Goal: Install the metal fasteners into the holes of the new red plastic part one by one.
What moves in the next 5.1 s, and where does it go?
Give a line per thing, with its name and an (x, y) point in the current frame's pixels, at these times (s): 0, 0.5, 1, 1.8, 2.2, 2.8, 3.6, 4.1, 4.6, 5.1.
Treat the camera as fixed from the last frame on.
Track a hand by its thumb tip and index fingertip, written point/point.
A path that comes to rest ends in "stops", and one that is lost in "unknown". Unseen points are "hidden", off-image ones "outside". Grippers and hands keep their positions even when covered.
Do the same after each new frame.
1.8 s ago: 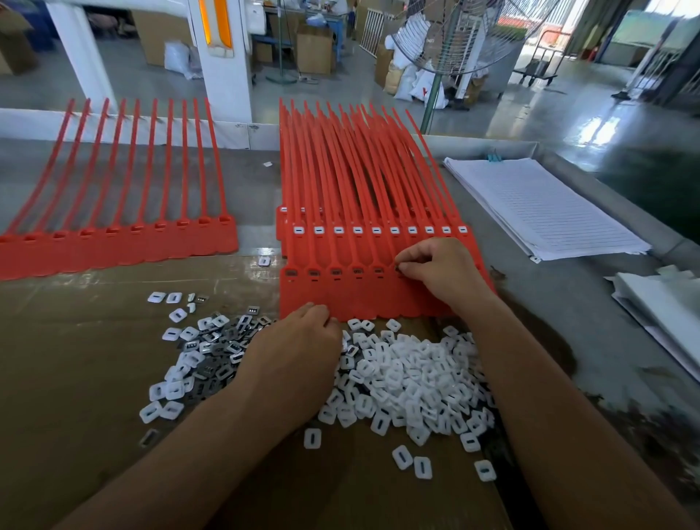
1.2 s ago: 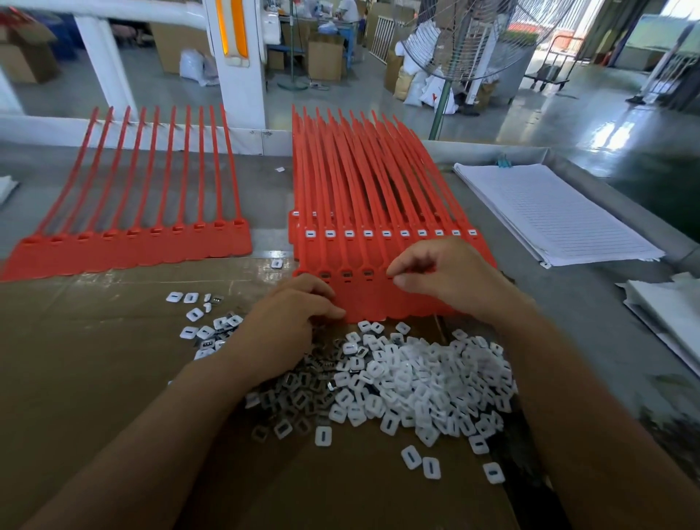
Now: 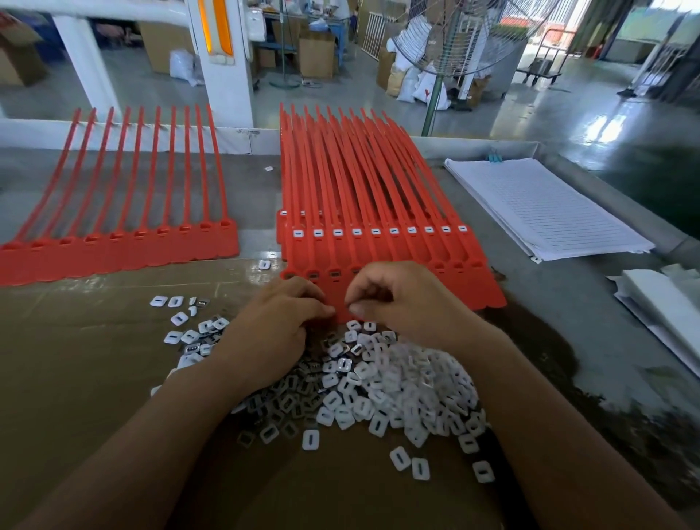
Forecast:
small metal fastener: (349, 307) (397, 261) (421, 251) (420, 263) stops
small metal fastener: hidden hidden hidden hidden hidden hidden hidden hidden (357, 345) (388, 284)
right hand: (347, 307)/(345, 308) (401, 255)/(401, 258) (418, 247)/(415, 247) (418, 258)/(410, 258) (416, 258)/(410, 254) (444, 270)/(412, 253) (425, 264)/(406, 245) (355, 331)/(341, 324) (355, 343)/(344, 337) (386, 287)/(379, 284)

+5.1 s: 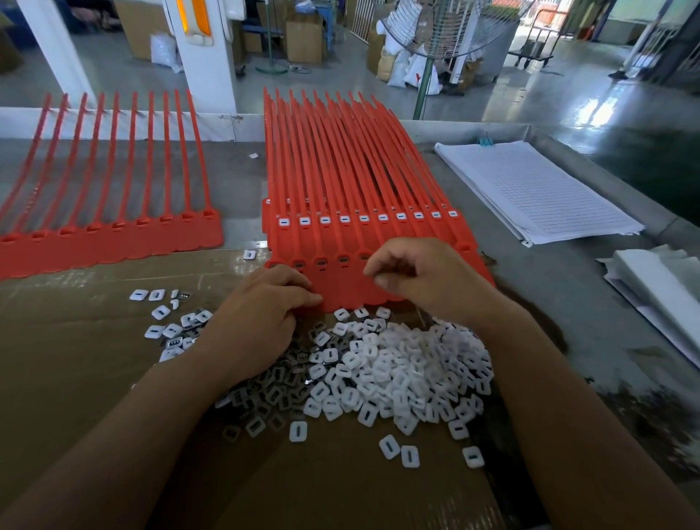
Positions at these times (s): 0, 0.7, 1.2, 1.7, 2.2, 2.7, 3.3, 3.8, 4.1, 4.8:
small metal fastener: (372, 276) (429, 267) (421, 264) (427, 246) (423, 253) stops
right hand: (370, 279)/(361, 277) (443, 242)/(439, 228) (413, 265)/(415, 267) (434, 240)/(419, 237) (423, 249)/(417, 239) (429, 248)/(414, 235) (424, 248)/(420, 249) (425, 249)/(417, 247) (403, 249)/(392, 237) (340, 354)/(320, 337)

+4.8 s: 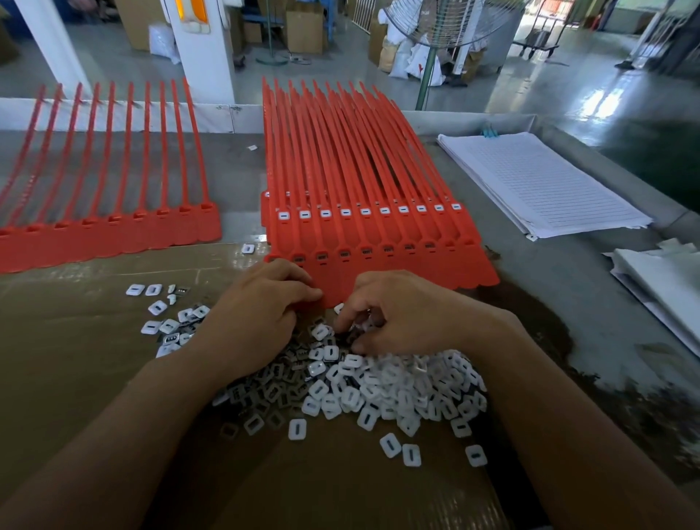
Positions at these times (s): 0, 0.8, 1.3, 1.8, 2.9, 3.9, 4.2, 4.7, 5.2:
small metal fastener: (345, 338) (375, 270) (451, 236) stops
small metal fastener: hidden hidden hidden hidden hidden (344, 305) (400, 234) (475, 229) (470, 234)
right hand: (341, 346)/(321, 329) (370, 275)/(364, 268) (449, 236)/(447, 226) (455, 240)/(444, 228) (360, 297)/(351, 291) (342, 314)/(338, 309) (391, 236)/(392, 243) (474, 228)/(467, 218) (466, 232)/(462, 224)

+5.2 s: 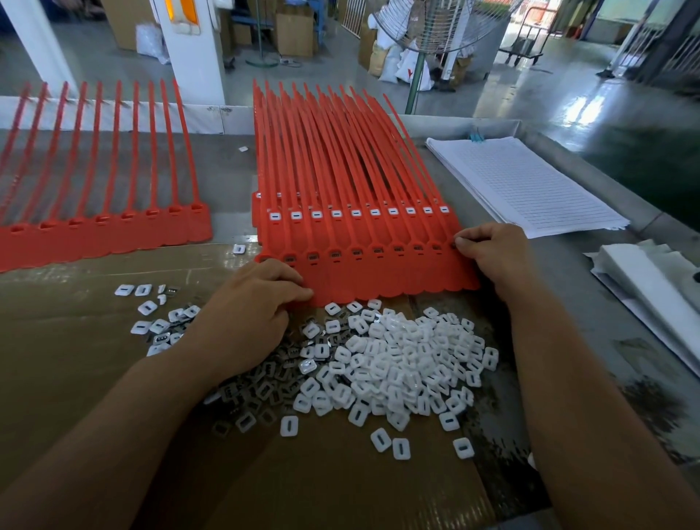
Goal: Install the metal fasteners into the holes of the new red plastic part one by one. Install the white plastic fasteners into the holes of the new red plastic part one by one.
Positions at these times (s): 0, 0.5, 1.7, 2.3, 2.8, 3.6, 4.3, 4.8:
white plastic fastener: hidden hidden hidden hidden hidden (342, 341) (343, 324) (338, 274)
left hand: (280, 297)/(317, 279) (281, 297)/(316, 280) (278, 299)/(317, 281) (280, 299)/(320, 282) (284, 299)/(319, 281) (286, 301)/(319, 281) (288, 303)/(315, 297) (297, 304)/(328, 290)
right hand: (452, 239)/(448, 231) (457, 241)/(450, 240) (443, 227)/(438, 220) (369, 305)/(360, 301) (359, 367)/(341, 342) (338, 343)/(328, 342) (339, 323)/(335, 320) (336, 270)/(322, 267)

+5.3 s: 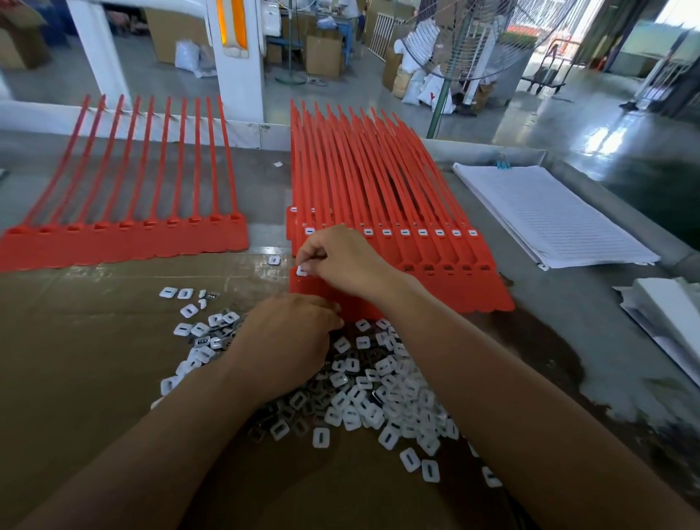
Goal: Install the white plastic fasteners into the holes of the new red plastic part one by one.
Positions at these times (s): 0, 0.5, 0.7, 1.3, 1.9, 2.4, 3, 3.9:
white plastic fastener: hidden hidden hidden hidden (373, 377) (363, 379) (350, 319) (322, 272)
right hand: (302, 262)/(295, 263) (300, 267)/(290, 269) (296, 264)/(296, 256) (304, 266)/(295, 264) (366, 383)/(355, 370) (354, 373)/(343, 369) (342, 311)/(339, 319) (323, 264)/(316, 270)

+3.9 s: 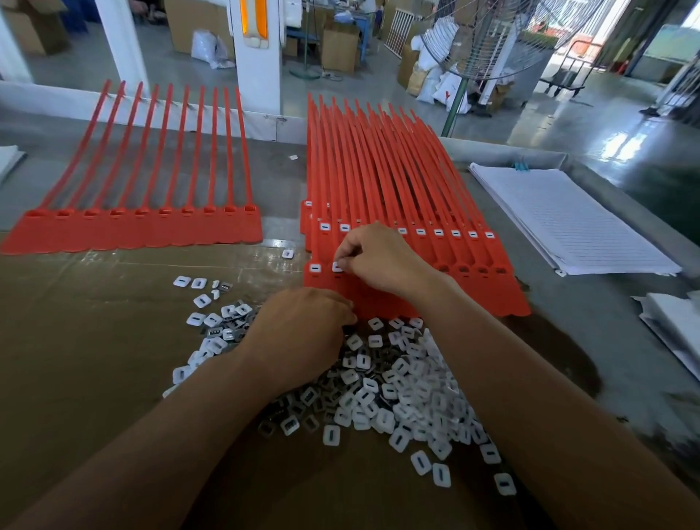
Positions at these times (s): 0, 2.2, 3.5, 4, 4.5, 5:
white plastic fastener: hidden hidden (396, 366) (384, 365) (379, 285) (362, 267)
right hand: (340, 259)/(332, 265) (332, 255)/(341, 248) (393, 375)/(374, 360) (376, 357)/(369, 357) (373, 280)/(379, 289) (365, 260)/(360, 267)

